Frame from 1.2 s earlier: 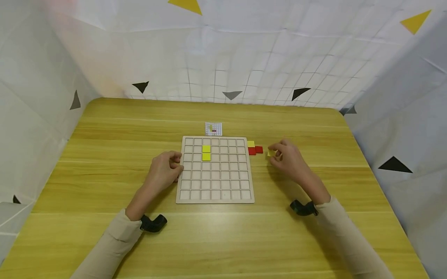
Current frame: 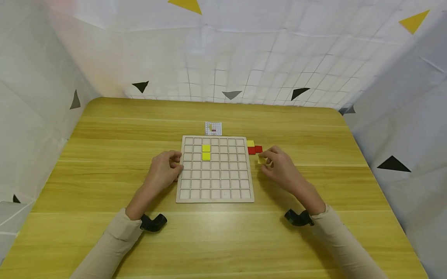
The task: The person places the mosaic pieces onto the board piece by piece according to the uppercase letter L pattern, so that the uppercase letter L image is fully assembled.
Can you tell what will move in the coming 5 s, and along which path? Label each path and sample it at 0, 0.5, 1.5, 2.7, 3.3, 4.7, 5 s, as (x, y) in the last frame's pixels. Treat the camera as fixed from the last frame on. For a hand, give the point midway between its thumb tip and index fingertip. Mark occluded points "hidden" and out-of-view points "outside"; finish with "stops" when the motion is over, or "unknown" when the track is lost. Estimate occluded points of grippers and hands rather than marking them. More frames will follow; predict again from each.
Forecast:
yellow square tile: (262, 160) (255, 163) (237, 163) (224, 163) (215, 164) (206, 165) (206, 165)
right hand: (265, 162) (259, 164) (240, 165) (226, 165) (218, 165) (208, 166) (208, 166)

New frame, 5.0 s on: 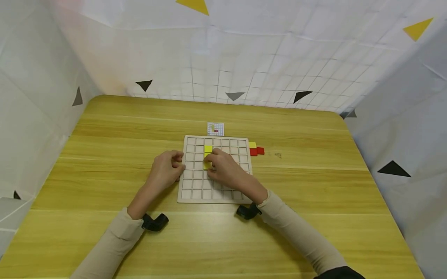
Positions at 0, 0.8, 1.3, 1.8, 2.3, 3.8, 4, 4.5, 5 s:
right hand: (210, 167) (215, 165) (225, 164) (237, 161) (249, 161) (262, 147) (262, 145) (259, 144) (259, 142)

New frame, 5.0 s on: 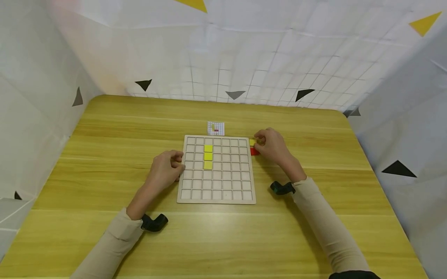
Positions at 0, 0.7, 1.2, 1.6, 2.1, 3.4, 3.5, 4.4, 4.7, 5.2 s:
yellow square tile: (253, 143) (253, 140) (253, 139) (253, 139) (254, 139) (272, 143) (273, 145) (269, 157) (266, 161) (256, 167)
right hand: (259, 141) (257, 141) (256, 140) (256, 140) (256, 139) (277, 144) (277, 146) (273, 158) (270, 162) (259, 167)

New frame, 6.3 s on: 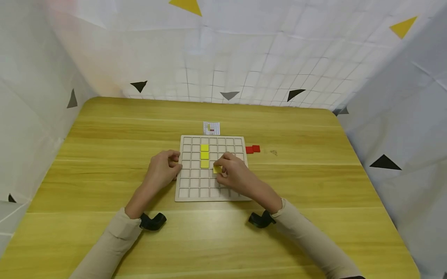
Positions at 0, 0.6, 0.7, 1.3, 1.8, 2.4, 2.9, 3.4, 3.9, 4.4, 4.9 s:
yellow square tile: (217, 170) (210, 172) (208, 172) (205, 173) stops
right hand: (221, 171) (212, 174) (211, 174) (207, 174) (206, 175) (207, 173) (214, 174) (226, 175) (238, 173) (250, 170) (260, 167)

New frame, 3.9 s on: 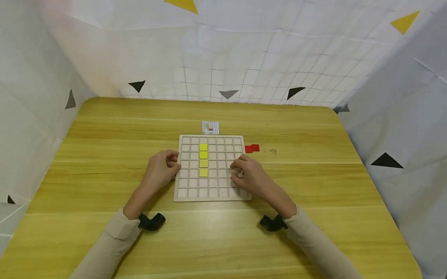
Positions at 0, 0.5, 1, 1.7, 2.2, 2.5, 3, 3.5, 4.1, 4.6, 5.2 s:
red square tile: (256, 147) (256, 147) (256, 147) (256, 147) (256, 147) (256, 147) (256, 147) (256, 148) (259, 148) (260, 152) (257, 157)
right hand: (237, 172) (249, 170) (259, 166) (264, 156) (263, 150) (262, 149) (259, 148) (258, 149) (260, 150) (262, 153) (259, 159)

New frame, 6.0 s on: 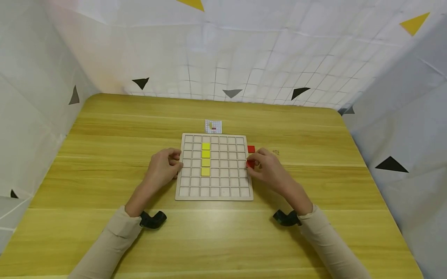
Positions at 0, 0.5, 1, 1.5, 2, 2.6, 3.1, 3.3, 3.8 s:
red square tile: (251, 164) (241, 167) (228, 170) (220, 171) (217, 171) stops
right hand: (252, 166) (243, 170) (230, 172) (223, 174) (219, 173) (217, 174) (218, 172) (221, 172) (230, 171)

